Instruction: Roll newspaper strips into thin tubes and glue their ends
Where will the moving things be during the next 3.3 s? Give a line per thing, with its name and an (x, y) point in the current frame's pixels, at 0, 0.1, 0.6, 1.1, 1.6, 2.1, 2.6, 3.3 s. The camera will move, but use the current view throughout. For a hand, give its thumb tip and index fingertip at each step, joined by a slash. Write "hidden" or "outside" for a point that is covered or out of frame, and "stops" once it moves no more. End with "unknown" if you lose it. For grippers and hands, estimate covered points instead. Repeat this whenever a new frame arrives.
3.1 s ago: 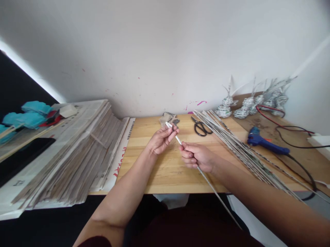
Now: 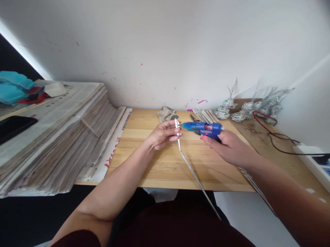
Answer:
blue hot glue gun: (205, 128) (205, 128) (204, 129) (201, 138) (203, 134) (205, 132) (206, 134) (254, 140)
right hand: (203, 138)/(205, 143) (203, 138)/(204, 143) (203, 137)/(202, 139) (205, 142)/(202, 140) (203, 140)/(205, 141) (205, 140)/(205, 138) (205, 141)/(205, 141) (257, 145)/(260, 134)

